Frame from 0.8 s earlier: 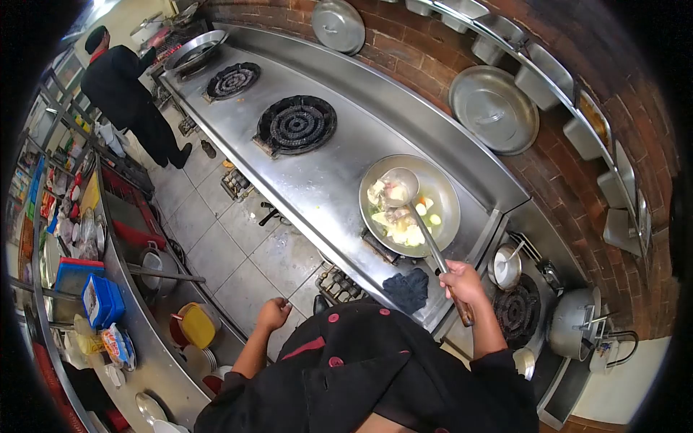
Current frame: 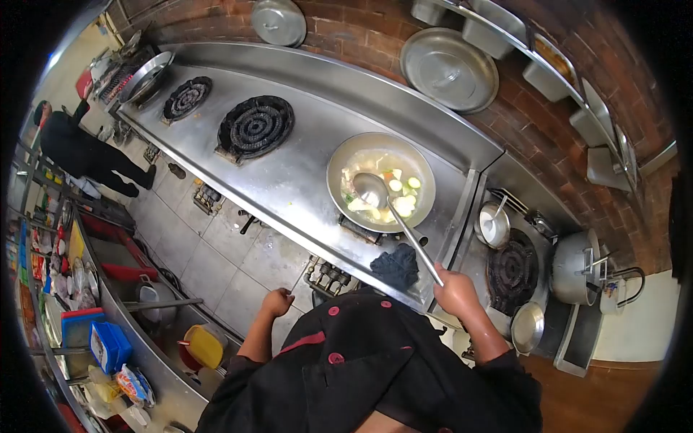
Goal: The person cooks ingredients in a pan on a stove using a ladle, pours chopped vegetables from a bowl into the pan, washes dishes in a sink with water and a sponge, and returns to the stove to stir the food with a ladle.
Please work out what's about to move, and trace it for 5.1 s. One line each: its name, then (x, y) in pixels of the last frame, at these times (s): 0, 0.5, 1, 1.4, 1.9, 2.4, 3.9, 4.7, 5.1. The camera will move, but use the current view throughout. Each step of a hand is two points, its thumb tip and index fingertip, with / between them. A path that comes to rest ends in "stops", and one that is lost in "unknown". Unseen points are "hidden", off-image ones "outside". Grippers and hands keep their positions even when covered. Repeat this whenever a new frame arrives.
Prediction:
long-handled metal ladle: (407, 233) (430, 212) (419, 208) (424, 213) (415, 208) stops
left hand: (293, 297)/(288, 293) (280, 334)/(276, 334) (269, 334)/(269, 337) (299, 384)/(299, 387) (284, 381)/(283, 381) (240, 360)/(242, 362) (110, 226)/(113, 228) (99, 210)/(101, 213) (101, 192)/(103, 194)
right hand: (439, 285)/(439, 263) (437, 263)/(444, 245) (449, 259)/(451, 239) (447, 232)/(454, 215) (255, 290)/(249, 274) (288, 273)/(291, 273) (163, 185)/(166, 189) (128, 157)/(132, 157) (135, 170)/(137, 169)

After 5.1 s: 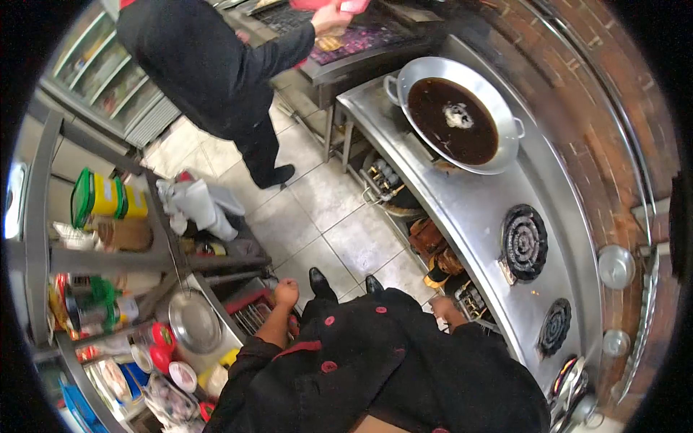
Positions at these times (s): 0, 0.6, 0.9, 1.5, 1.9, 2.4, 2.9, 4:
left hand: (294, 281)/(294, 282) (284, 279)/(281, 280) (321, 294)/(320, 291) (436, 354)/(420, 357) (421, 316)/(407, 319) (396, 290)/(395, 284) (467, 351)/(461, 346) outside/(543, 431)
right hand: (433, 312)/(433, 307) (410, 331)/(411, 331) (411, 337)/(413, 335) (422, 381)/(422, 384) (402, 376)/(403, 375) (372, 384)/(374, 383) (432, 419)/(429, 419) outside

